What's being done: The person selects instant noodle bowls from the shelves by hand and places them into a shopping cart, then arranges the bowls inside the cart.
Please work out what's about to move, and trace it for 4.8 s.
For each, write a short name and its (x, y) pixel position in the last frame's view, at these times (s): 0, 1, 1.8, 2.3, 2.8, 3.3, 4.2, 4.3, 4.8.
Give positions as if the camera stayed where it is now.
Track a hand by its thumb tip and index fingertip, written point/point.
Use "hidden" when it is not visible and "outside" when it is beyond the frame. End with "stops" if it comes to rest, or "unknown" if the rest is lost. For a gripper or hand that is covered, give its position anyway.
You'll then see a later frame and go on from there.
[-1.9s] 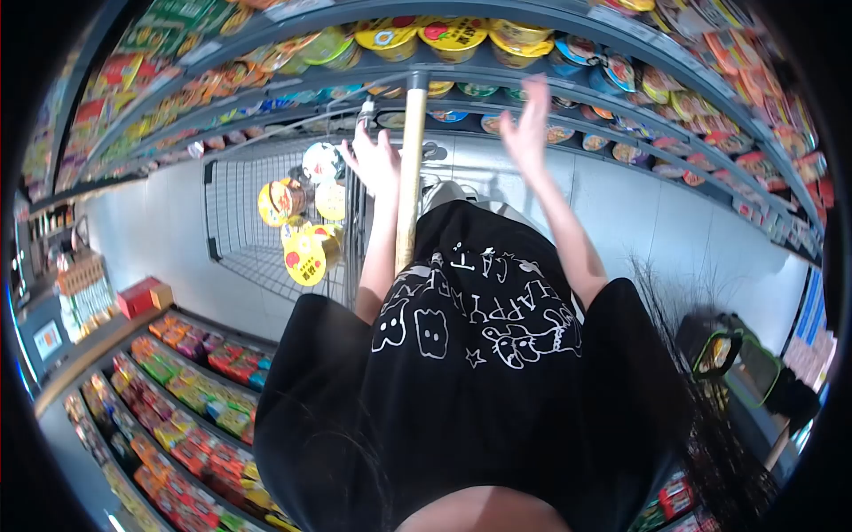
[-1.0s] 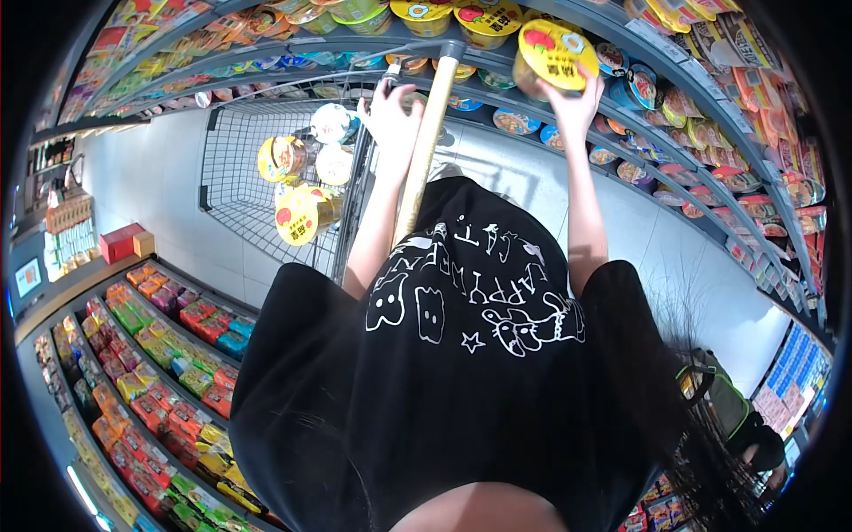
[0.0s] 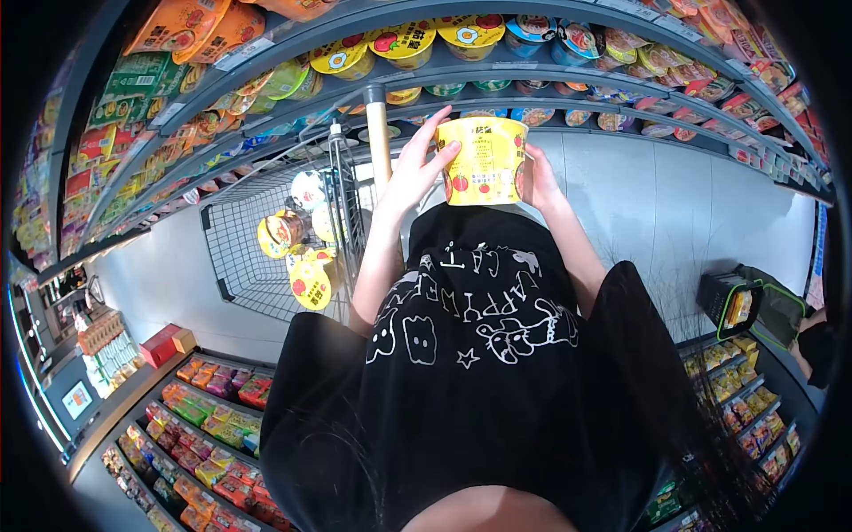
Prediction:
yellow tomato-and-egg noodle bowl: (482, 161) (473, 153) (437, 147) (468, 139) (460, 170) (411, 166) (453, 191) (454, 189) (440, 160)
left hand: (456, 147)/(448, 114) (449, 142)/(420, 104) (369, 136)/(401, 107) (434, 151)/(431, 119) (361, 125)/(405, 95) (394, 120)/(416, 97) (448, 147)/(461, 138) (440, 134)/(456, 131) (398, 122)/(417, 115)
right hand: (524, 142)/(495, 140) (527, 122)/(479, 112) (540, 155)/(510, 111) (557, 129)/(528, 97) (481, 158)/(521, 88) (480, 151)/(459, 115) (456, 159)/(431, 164) (463, 152)/(433, 154) (486, 139)/(451, 148)

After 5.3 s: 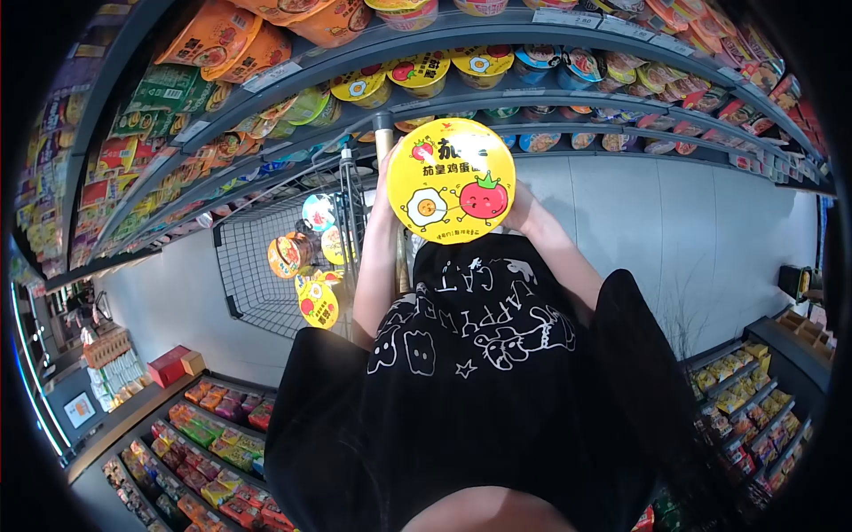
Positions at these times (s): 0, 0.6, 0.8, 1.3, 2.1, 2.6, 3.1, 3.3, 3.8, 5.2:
yellow tomato-and-egg noodle bowl: (451, 181) (458, 166) (458, 163) (379, 198) (301, 320) (300, 311) (295, 311) (295, 311) (294, 319) (239, 327)
wire shopping cart: (297, 259) (297, 259) (297, 259) (297, 259) (296, 274) (293, 273) (288, 278) (283, 273) (283, 267) (218, 290)
left hand: (407, 147)/(424, 139) (410, 143)/(424, 142) (411, 141)/(426, 138) (345, 247)/(333, 205) (301, 334)/(301, 333) (298, 331)/(294, 330) (294, 328)/(282, 343) (302, 307)/(285, 310) (303, 313)/(286, 315) (252, 320)/(236, 325)
right hand: (493, 164)/(461, 171) (491, 158)/(461, 165) (490, 156)/(461, 162) (415, 160)/(393, 179) (325, 277)/(328, 256) (326, 276)/(330, 255) (327, 273)/(322, 261) (326, 274)/(316, 258) (336, 286)/(322, 272) (280, 322)/(254, 315)

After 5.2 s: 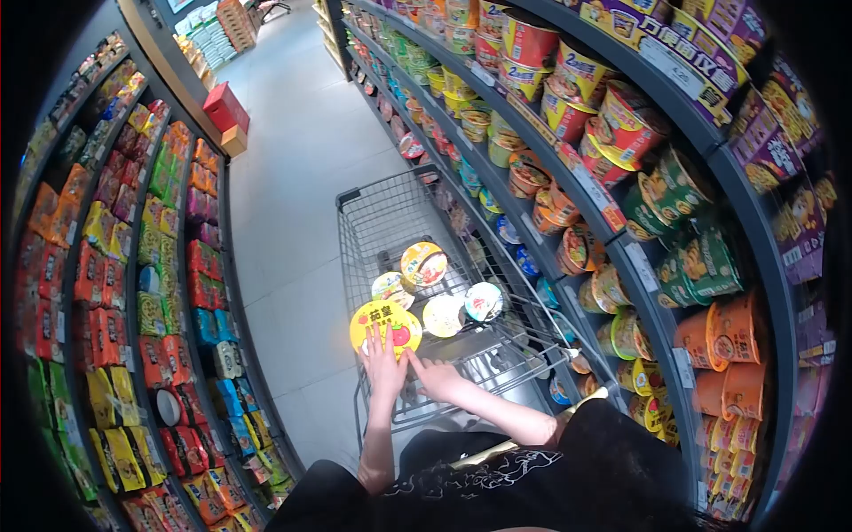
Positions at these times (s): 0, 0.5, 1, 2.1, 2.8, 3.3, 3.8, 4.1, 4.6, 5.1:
yellow tomato-and-egg noodle bowl: (385, 330) (356, 281) (332, 213) (295, 147) (285, 122) (286, 115) stops
yellow noodle bowl with food photo on lid: hidden (457, 86) (457, 86) (457, 86) (457, 86) (457, 86) (455, 86) (455, 89) (373, 59) (315, 88)
wire shopping cart: (423, 283) (391, 240) (361, 184) (328, 139) (309, 96) stops
left hand: (406, 352)/(387, 325) (380, 307)/(363, 281) (356, 245)/(343, 217) (313, 158)/(302, 146) (298, 132)/(291, 121) (294, 128)/(290, 112) (297, 128)/(289, 114) (295, 119)/(287, 107) (324, 98)/(324, 87) (295, 88)/(312, 94)
right hand: (421, 392)/(411, 350) (387, 340)/(380, 298) (352, 258)/(353, 224) (332, 172)/(338, 167) (316, 78)/(316, 70) (444, 79)/(466, 96) (462, 80)/(465, 91) (468, 87)/(468, 94) (382, 58)/(390, 54) (330, 77)/(329, 85)

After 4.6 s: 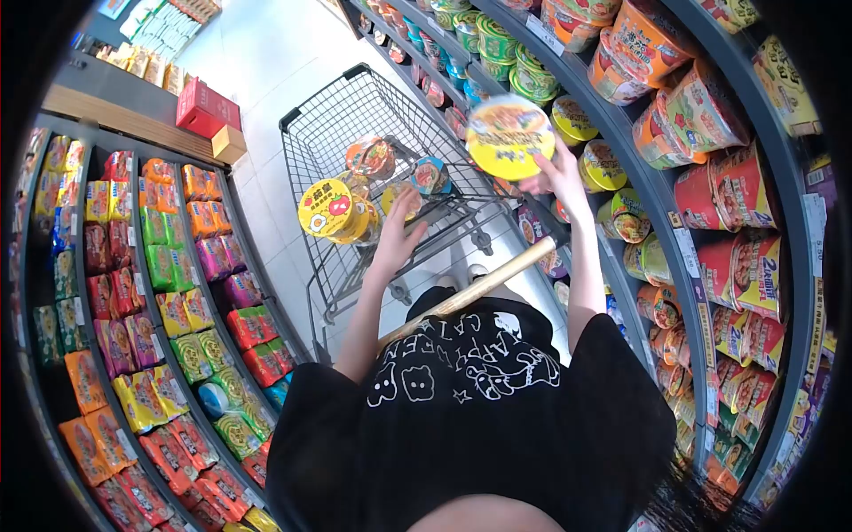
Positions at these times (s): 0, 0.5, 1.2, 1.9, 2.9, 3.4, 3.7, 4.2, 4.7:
yellow noodle bowl with food photo on lid: (510, 137) (391, 185) (419, 191) (430, 188) (419, 204) (400, 206) (394, 207) (396, 205) (392, 196)
left hand: (424, 224)/(415, 193) (354, 201)/(383, 191) (390, 211)/(410, 220) (408, 223)/(421, 229) (384, 215)/(406, 219) (397, 216)/(400, 219) (399, 209)/(400, 215) (406, 229)/(402, 230) (411, 226)/(411, 224)
right hand: (538, 155)/(542, 131) (424, 172)/(419, 182) (446, 151)/(424, 162) (458, 154)/(430, 161) (438, 177)/(421, 169) (446, 237)/(451, 222) (447, 235)/(449, 221) (444, 230)/(454, 224) (442, 218)/(451, 212)

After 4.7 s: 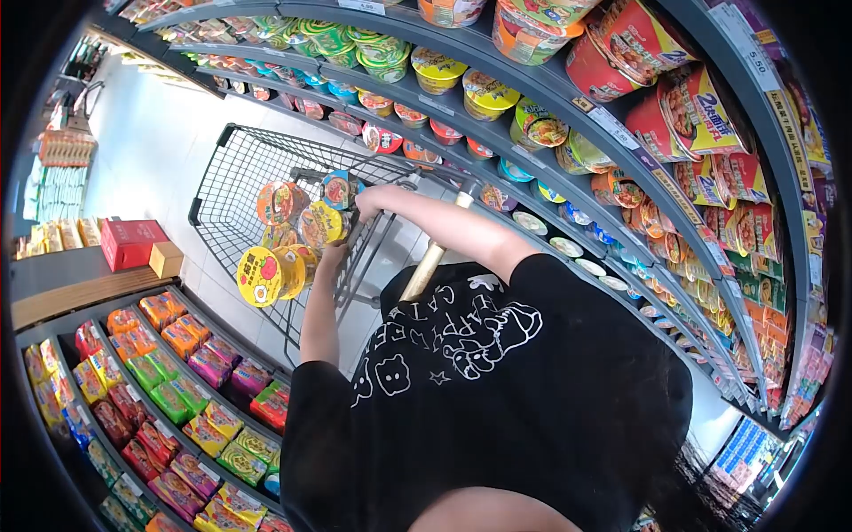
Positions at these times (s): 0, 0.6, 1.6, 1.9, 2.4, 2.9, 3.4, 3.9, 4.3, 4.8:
yellow noodle bowl with food photo on lid: (321, 225) (245, 182) stops
wire shopping cart: (293, 215) (270, 218) (246, 203) (229, 187) (215, 169) (206, 162) stops
left hand: (347, 245)/(347, 243) (332, 209)/(332, 203) (306, 215)/(306, 222) (284, 196)/(286, 206) (260, 186)/(260, 195) (245, 175)/(250, 181) (240, 164)/(242, 173) (241, 170)/(244, 173) stops
right hand: (362, 227)/(368, 216) (333, 213)/(338, 207) (307, 174)/(311, 163) (286, 162)/(291, 150) (258, 150)/(265, 144) (249, 142)/(254, 138) (258, 147)/(261, 142) (248, 146)/(252, 139) stops

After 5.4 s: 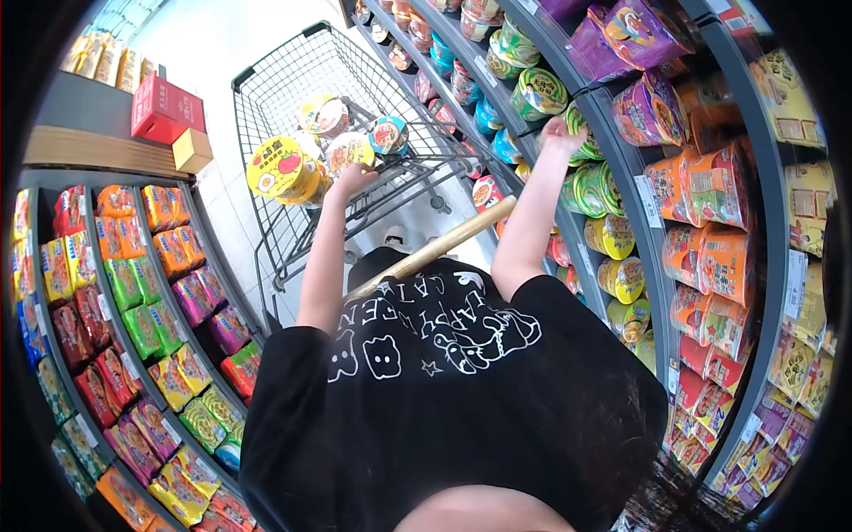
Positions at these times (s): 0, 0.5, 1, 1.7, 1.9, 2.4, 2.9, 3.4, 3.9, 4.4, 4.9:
green chicken soup noodle bowl: (580, 132) (542, 102) (388, 121) (397, 126) (401, 125) (385, 114) (393, 110) (394, 107) (394, 107) (393, 107) (390, 127)
left hand: (376, 176)/(372, 172) (388, 151)/(389, 140) (346, 125)/(355, 119) (378, 129)/(371, 127) (382, 130)/(369, 127) (378, 131)/(379, 130) (368, 129)/(381, 118) (380, 133)/(373, 118) (379, 133)/(375, 118) (379, 133)/(375, 118) (357, 134)/(368, 143)
right hand: (591, 129)/(566, 123) (558, 112)/(553, 110) (424, 100)/(419, 108) (426, 99)/(405, 96) (430, 98)/(413, 96) (432, 91)/(411, 100) (431, 94)/(403, 99) (431, 90)/(409, 96) (429, 91)/(410, 96) (429, 90)/(408, 96) (396, 139)/(411, 88)

